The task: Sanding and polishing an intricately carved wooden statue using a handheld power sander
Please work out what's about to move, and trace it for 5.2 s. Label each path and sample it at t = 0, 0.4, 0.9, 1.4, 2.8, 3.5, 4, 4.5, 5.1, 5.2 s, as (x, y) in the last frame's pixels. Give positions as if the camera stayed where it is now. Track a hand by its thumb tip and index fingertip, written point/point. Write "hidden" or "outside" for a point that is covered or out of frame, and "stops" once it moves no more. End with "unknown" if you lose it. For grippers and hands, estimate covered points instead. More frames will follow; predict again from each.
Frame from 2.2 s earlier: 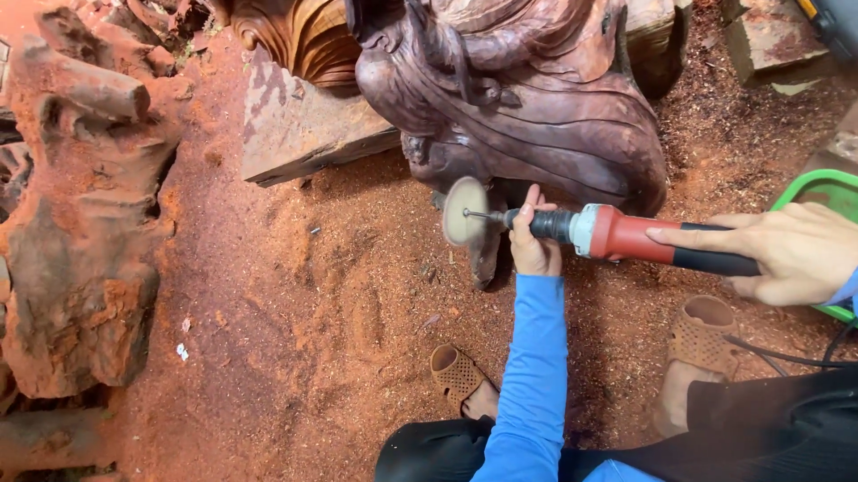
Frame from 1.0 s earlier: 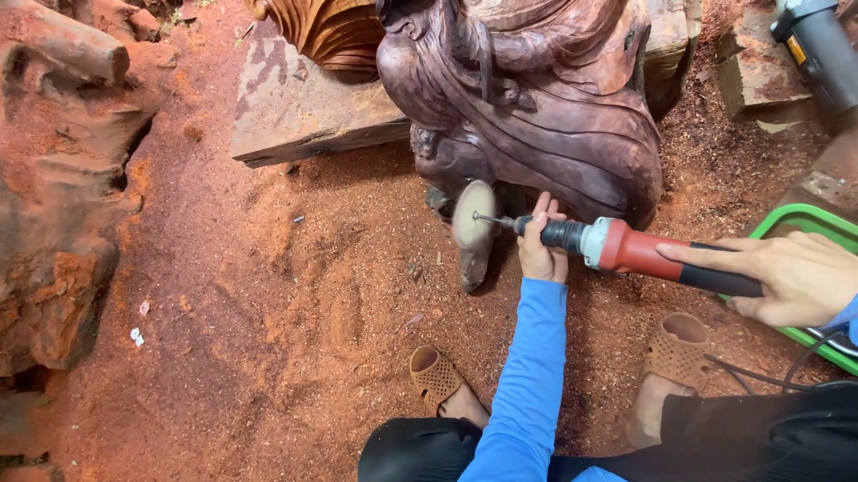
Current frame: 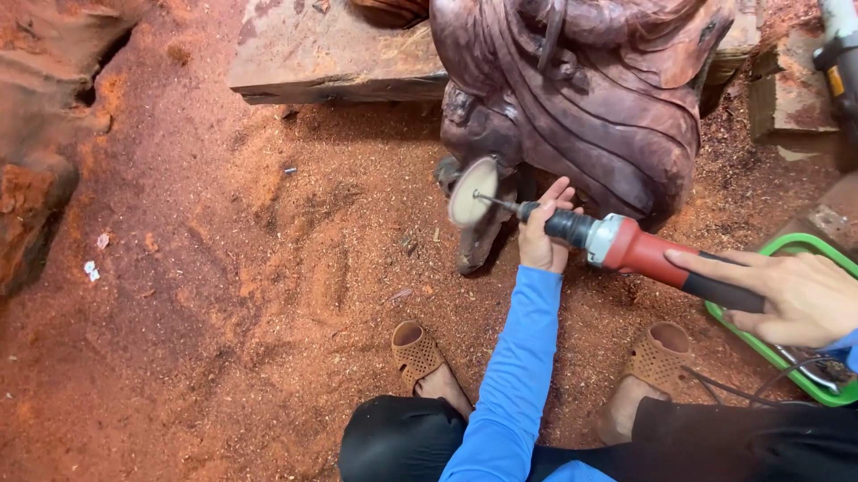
red and black power sander with disc: (622, 244) (609, 237) (640, 238) (643, 229) (603, 255) (554, 253) (538, 256) (529, 256) (537, 258) (539, 257)
left hand: (550, 204)/(563, 205) (536, 189)/(532, 166) (570, 185)/(569, 167) (562, 184)/(566, 161) (532, 217)/(548, 214) (494, 217)/(505, 219) (482, 218)/(492, 221) (473, 217)/(485, 216) (481, 216)/(496, 218) (483, 216)/(497, 218)
right hand: (742, 317)/(681, 252) (713, 319)/(661, 248) (741, 328)/(690, 251) (766, 308)/(702, 239) (720, 326)/(655, 265) (664, 323)/(592, 260) (635, 326)/(571, 263) (622, 336)/(564, 272) (638, 341)/(574, 271) (635, 340)/(577, 271)

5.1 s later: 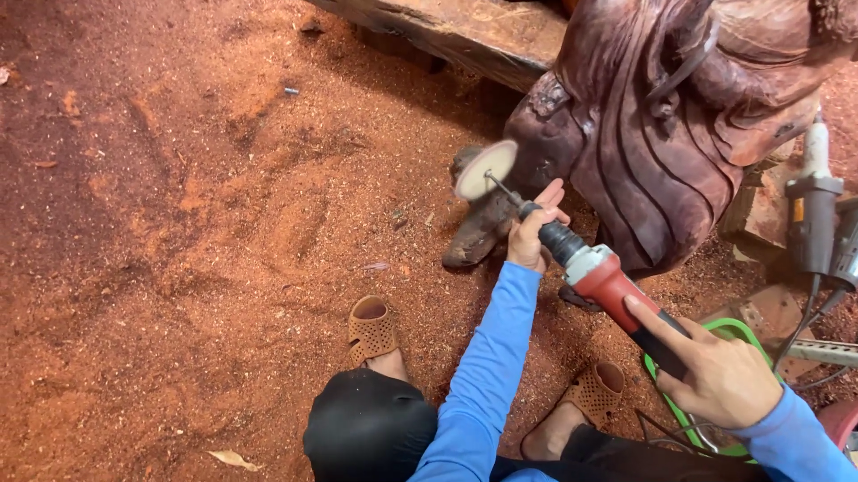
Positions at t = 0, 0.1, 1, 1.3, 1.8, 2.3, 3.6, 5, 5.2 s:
red and black power sander with disc: (599, 274) (601, 274) (593, 265) (597, 266) (615, 277) (595, 266) (604, 290) (649, 216) (656, 226)
left hand: (553, 214)/(565, 221) (556, 214)/(566, 222) (546, 201)/(556, 179) (551, 200)/(564, 192) (571, 208)/(577, 216) (549, 204)/(556, 212) (559, 237)/(563, 222) (640, 120)/(627, 89) (647, 139)/(633, 94)
right hand: (674, 381)/(639, 298) (669, 379)/(640, 300) (663, 375)/(631, 294) (665, 376)/(635, 294) (672, 380)/(655, 303) (664, 369)/(634, 288) (682, 387)/(644, 311) (653, 334)/(684, 240) (661, 339)/(686, 251)

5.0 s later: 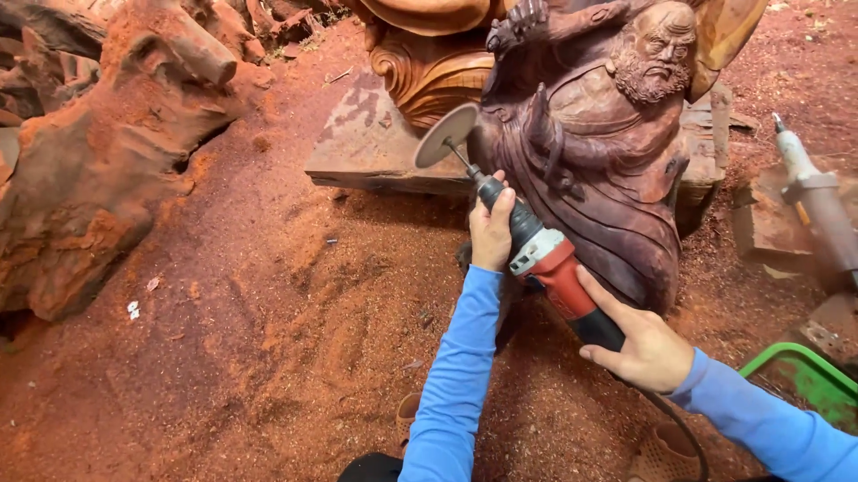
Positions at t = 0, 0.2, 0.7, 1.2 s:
red and black power sander with disc: (550, 258) (561, 264) (551, 252) (544, 316)
left hand: (508, 196)/(502, 177) (518, 207)/(508, 179) (517, 188)/(504, 163) (483, 263)/(493, 255)
right hand: (594, 355)/(584, 269) (612, 359)/(597, 276) (590, 348)/(586, 264) (568, 355)/(567, 335)

